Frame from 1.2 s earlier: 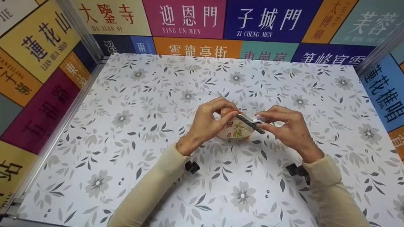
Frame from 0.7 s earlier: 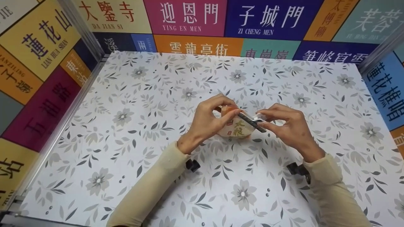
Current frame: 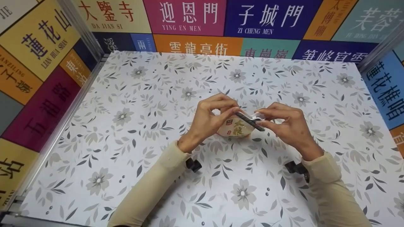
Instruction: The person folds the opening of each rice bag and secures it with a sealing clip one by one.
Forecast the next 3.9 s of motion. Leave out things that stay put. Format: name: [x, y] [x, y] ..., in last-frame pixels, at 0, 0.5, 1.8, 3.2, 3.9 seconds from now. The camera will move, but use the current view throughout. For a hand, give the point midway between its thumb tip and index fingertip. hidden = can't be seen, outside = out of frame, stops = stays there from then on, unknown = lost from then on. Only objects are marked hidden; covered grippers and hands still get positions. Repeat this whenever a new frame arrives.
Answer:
left hand: [243, 106] [237, 106] [235, 108] stops
right hand: [261, 116] [261, 116] [260, 114] [258, 112] [255, 111]

